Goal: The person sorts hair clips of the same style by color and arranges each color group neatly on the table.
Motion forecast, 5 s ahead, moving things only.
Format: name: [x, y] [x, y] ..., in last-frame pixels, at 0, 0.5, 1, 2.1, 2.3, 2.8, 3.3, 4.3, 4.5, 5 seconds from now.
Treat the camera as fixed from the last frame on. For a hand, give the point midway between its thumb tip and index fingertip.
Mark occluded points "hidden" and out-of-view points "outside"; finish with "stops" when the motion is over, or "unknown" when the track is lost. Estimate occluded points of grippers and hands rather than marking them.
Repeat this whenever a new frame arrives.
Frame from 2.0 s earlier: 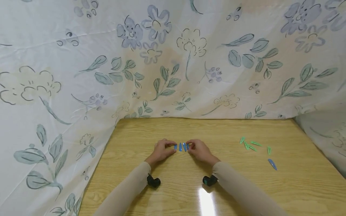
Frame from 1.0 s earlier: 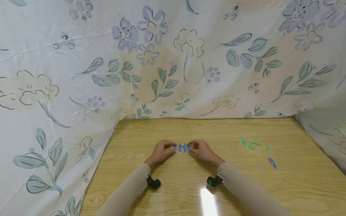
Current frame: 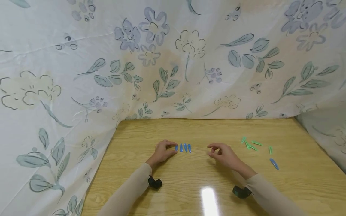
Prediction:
blue hair clip: [274, 164] [274, 164] [274, 164] [274, 164] [274, 164] [272, 162] [269, 160] [244, 151] [239, 151] [231, 147]
right hand: [210, 151] [224, 152] [245, 154] [277, 160] [276, 161] [273, 164] [270, 161] [245, 150] [241, 150] [233, 147]

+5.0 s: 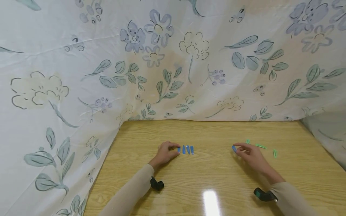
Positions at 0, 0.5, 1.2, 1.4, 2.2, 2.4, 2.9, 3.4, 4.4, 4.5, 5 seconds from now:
blue hair clip: [235, 149] [221, 145] [202, 146] [199, 148] [197, 148] stops
left hand: [181, 151] [182, 150] [182, 150] [182, 151] [181, 150] [181, 150] [181, 150] [181, 150] [187, 138] [190, 138] [206, 139]
right hand: [236, 149] [223, 144] [203, 146] [200, 147] [197, 149] [196, 149] [196, 149] [197, 147] [224, 140] [228, 141] [247, 141]

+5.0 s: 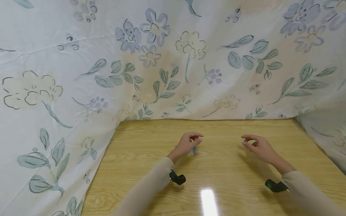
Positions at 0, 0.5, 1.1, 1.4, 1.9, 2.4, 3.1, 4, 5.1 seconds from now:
green hair clip: [248, 146] [248, 146] [248, 146] [248, 146] [247, 146] [248, 148] [248, 152] [248, 153] [222, 154]
left hand: [204, 138] [219, 140] [240, 146] [249, 149] [253, 147] [252, 149] [253, 154] [252, 155] [227, 155]
right hand: [244, 140] [263, 141] [273, 147] [272, 150] stops

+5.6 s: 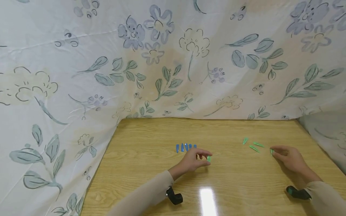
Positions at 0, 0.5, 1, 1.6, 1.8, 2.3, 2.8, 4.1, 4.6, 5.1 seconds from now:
green hair clip: [209, 159] [191, 164] [177, 162] stops
green hair clip: [271, 152] [271, 152] [271, 152] [271, 152] [271, 152] [271, 150] [271, 151] [261, 150] [239, 154] [219, 159]
left hand: [213, 161] [193, 165] [180, 163] stops
right hand: [274, 152] [273, 151] [273, 150] [273, 151] [273, 151] [272, 150] [272, 152] [263, 151] [240, 153] [220, 159]

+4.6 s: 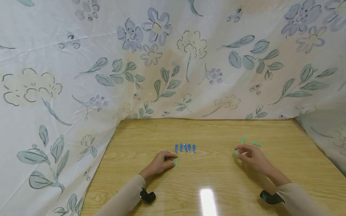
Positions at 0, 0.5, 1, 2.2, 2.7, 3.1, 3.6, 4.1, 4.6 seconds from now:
green hair clip: [237, 153] [217, 158] [201, 160] [182, 161] stops
right hand: [238, 153] [218, 158] [203, 161] [183, 163] [182, 163] [181, 163] [180, 164] [182, 165] [192, 159]

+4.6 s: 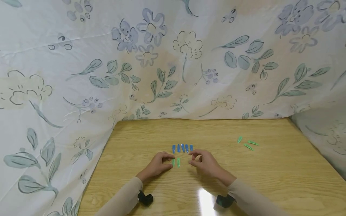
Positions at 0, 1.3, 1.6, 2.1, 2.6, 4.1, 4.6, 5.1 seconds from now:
green hair clip: [249, 147] [249, 147] [249, 147] [248, 147] [247, 147] [216, 156] [202, 162] [190, 164]
right hand: [190, 159] [247, 144] [252, 145] [251, 147] [249, 147] [218, 154] [204, 160] [191, 163]

